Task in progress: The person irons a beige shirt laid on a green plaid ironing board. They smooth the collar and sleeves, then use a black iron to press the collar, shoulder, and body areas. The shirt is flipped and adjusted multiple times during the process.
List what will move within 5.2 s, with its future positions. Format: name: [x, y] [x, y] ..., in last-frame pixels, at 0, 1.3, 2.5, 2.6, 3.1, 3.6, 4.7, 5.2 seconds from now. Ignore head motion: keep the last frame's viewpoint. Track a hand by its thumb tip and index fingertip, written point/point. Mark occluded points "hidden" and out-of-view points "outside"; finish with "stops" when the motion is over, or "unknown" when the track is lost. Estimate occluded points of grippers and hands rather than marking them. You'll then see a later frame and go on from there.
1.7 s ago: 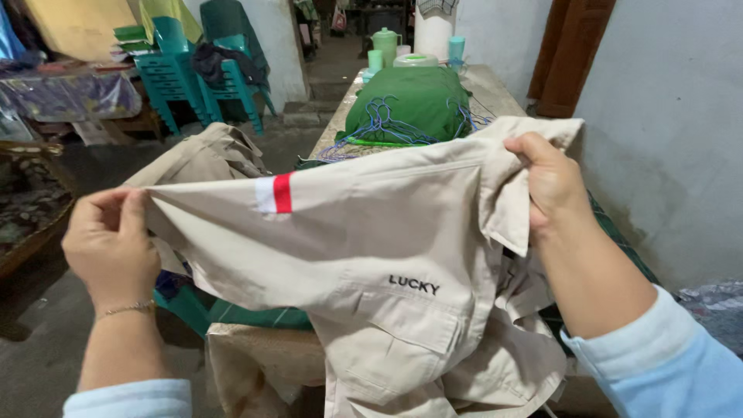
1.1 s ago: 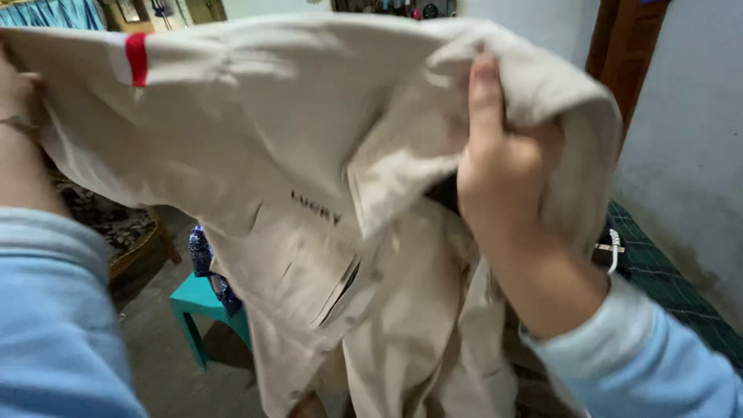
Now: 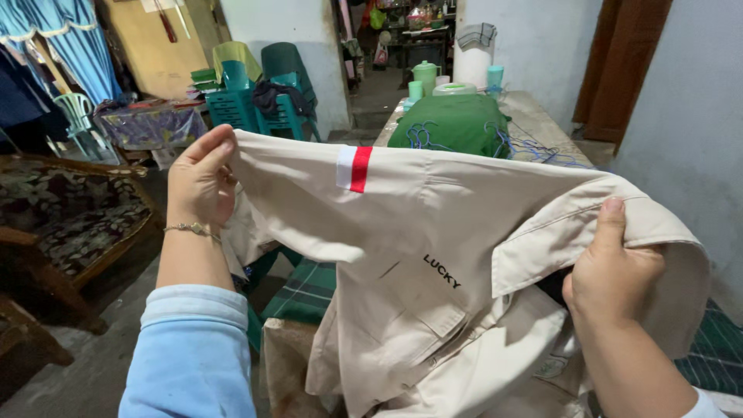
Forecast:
beige shirt with LUCKY lettering: [459, 284] [423, 254] [466, 261] [465, 272] [462, 267] [468, 279] [470, 266] [452, 256]
left hand: [229, 142]/[226, 128] [237, 102]/[237, 107] [371, 227]/[364, 241] [375, 233]/[349, 236] [366, 209]/[366, 211] [368, 223]/[350, 219] [404, 233]/[396, 219] [413, 253]/[421, 243]
right hand: [615, 203]/[614, 195] [564, 206]/[532, 205] [472, 239]/[473, 219] [436, 243]/[433, 219] [433, 262]/[448, 236] [447, 256]/[456, 236] [459, 264]/[467, 241] [431, 225]/[429, 218]

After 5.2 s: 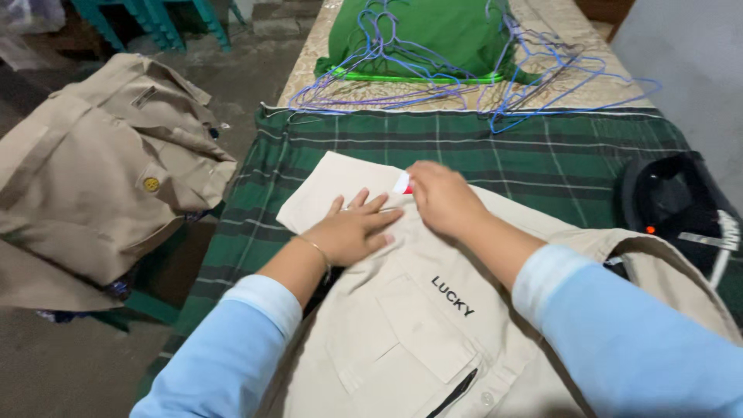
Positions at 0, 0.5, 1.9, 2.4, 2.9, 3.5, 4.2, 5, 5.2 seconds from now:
beige shirt with LUCKY lettering: [470, 319] [446, 317] [615, 372] [615, 372] [615, 372] [537, 345] [543, 335] [573, 339] [568, 339]
black iron with white cord: [671, 207] [671, 207] [671, 207] outside outside [438, 200] [527, 201] [500, 196] [419, 192]
left hand: [387, 234]/[398, 211] [392, 226]/[405, 196] [636, 167]/[601, 147] outside [737, 9]/[706, 23] [423, 173]/[430, 152] [507, 160]/[516, 165] [466, 154]/[469, 159] [390, 163]/[398, 158]
right hand: [413, 184]/[410, 169] [410, 174]/[416, 169] [602, 294]/[602, 275] outside outside [643, 270]/[648, 231] [643, 262]/[646, 250] [604, 279]/[592, 266] [603, 278]/[595, 270]

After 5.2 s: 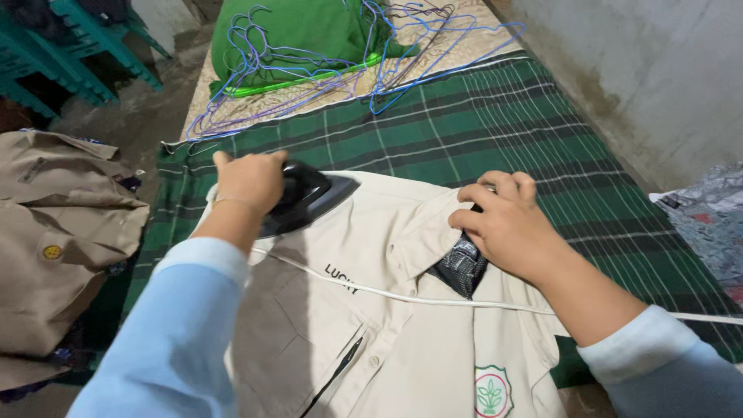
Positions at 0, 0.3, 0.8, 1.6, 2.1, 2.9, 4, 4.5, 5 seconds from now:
beige shirt with LUCKY lettering: [389, 302] [380, 308] [375, 308] [379, 302] [371, 306] [380, 302] [384, 302] [392, 303] [391, 301]
black iron with white cord: [300, 197] [301, 201] [301, 200] [293, 194] [387, 180] [296, 197] [401, 177] [411, 175] [405, 177]
left hand: [277, 176]/[287, 168] [275, 181]/[286, 170] [284, 173]/[296, 164] [278, 182]/[282, 165] [367, 147]/[377, 148] [277, 173]/[283, 169] [376, 145]/[388, 147] [385, 144]/[398, 145] [382, 148]/[394, 151]
right hand: [466, 232]/[456, 227] [484, 212]/[471, 208] [482, 222]/[453, 210] [480, 233]/[445, 227] [477, 235]/[446, 229] [471, 234]/[445, 228] [508, 209]/[477, 198] [506, 223]/[465, 219] [500, 225]/[473, 199]

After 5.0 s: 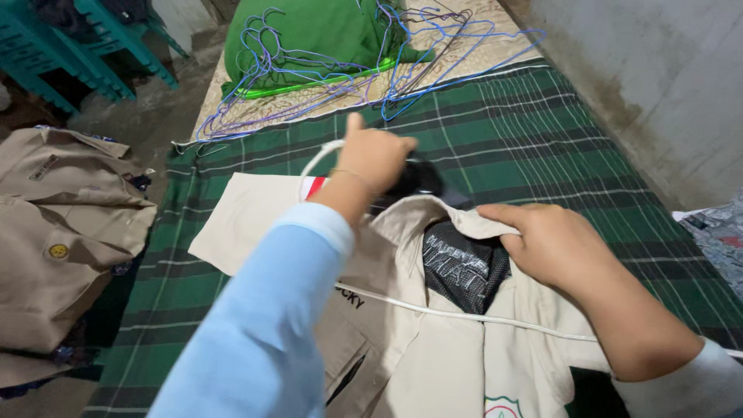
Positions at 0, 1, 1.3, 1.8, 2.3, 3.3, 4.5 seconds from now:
black iron with white cord: [412, 186] [266, 215] [281, 195] [275, 202] [261, 233] [248, 214] [223, 211]
left hand: [390, 155]/[402, 158] [245, 195]/[254, 186] [247, 171]/[255, 171] [251, 185]/[256, 174] [238, 212]/[244, 202] [210, 187]/[217, 188] [186, 182]/[188, 180]
right hand: [510, 239]/[483, 211] [521, 243]/[483, 217] [519, 245]/[482, 217] [528, 243]/[488, 214] [524, 244]/[488, 215] stops

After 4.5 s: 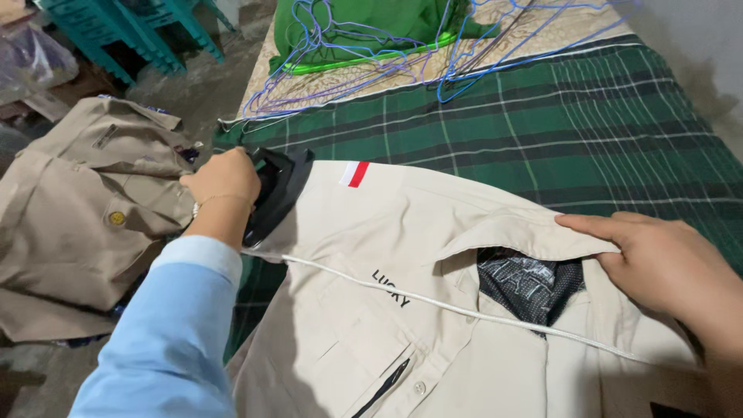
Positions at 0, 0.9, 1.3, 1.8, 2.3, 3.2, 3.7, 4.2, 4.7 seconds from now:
black iron with white cord: [272, 194] [264, 200] [280, 199] [316, 204] [355, 178] [331, 208] [283, 218] [280, 221] [266, 195]
left hand: [238, 164]/[239, 161] [226, 173]/[231, 175] [265, 182]/[261, 169] [309, 182]/[298, 175] [342, 157]/[338, 150] [332, 182]/[320, 177] [276, 201]/[279, 188] [267, 208]/[269, 195] [229, 175]/[237, 183]

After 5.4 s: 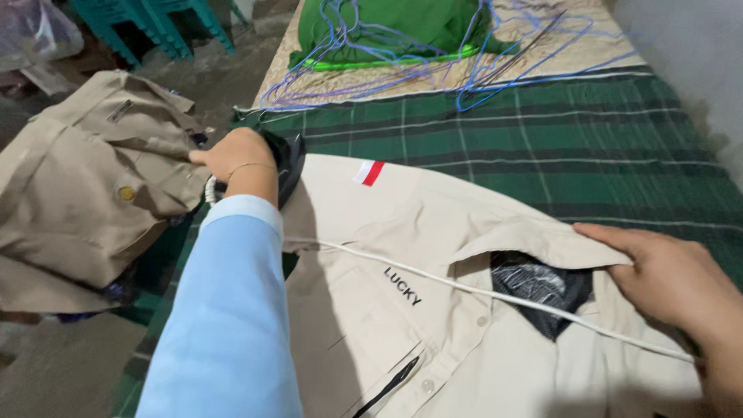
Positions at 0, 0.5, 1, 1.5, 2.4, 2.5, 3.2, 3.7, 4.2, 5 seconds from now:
beige shirt with LUCKY lettering: [450, 311] [451, 315] [493, 334] [493, 334] [441, 317] [425, 318] hidden [417, 375] [489, 380] [471, 352]
black iron with white cord: [282, 166] [288, 170] outside [690, 184] [590, 192] stops
left hand: [242, 143]/[243, 148] [280, 129]/[277, 117] [639, 49]/[639, 58] [636, 121]/[614, 144] [292, 145]/[281, 146] [257, 127]/[248, 129] unknown
right hand: [610, 263]/[584, 224] [580, 284]/[561, 235] [636, 348]/[635, 330] unknown

